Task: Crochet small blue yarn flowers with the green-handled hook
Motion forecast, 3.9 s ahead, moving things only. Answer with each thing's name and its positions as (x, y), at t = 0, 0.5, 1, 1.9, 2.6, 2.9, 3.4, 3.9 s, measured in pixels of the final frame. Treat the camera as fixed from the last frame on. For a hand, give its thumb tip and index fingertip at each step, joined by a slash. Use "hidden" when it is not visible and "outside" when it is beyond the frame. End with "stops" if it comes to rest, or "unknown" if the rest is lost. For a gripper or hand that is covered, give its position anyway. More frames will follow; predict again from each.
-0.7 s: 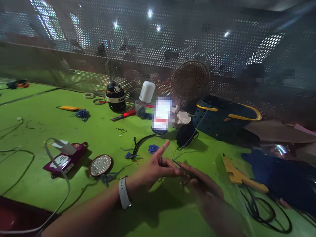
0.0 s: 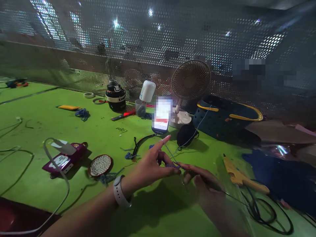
green-handled crochet hook: (206, 180) (207, 180) (209, 181) (207, 183) (208, 177) (208, 176) stops
small blue crochet piece: (174, 167) (174, 167) (175, 166) (175, 165) (173, 170) (173, 170) (172, 170) (173, 173)
left hand: (180, 171)/(169, 136) (181, 174)/(172, 138) (179, 173)/(176, 140) (179, 171)/(175, 141) (176, 177)/(176, 144) (175, 177)/(175, 145) (175, 179)/(176, 145) (174, 181)/(178, 148)
right hand: (194, 175)/(185, 166) (195, 174)/(186, 165) (197, 175)/(187, 165) (193, 176)/(188, 167) (196, 174)/(189, 172) (197, 173)/(189, 171) (199, 174)/(190, 174) (199, 172)/(191, 175)

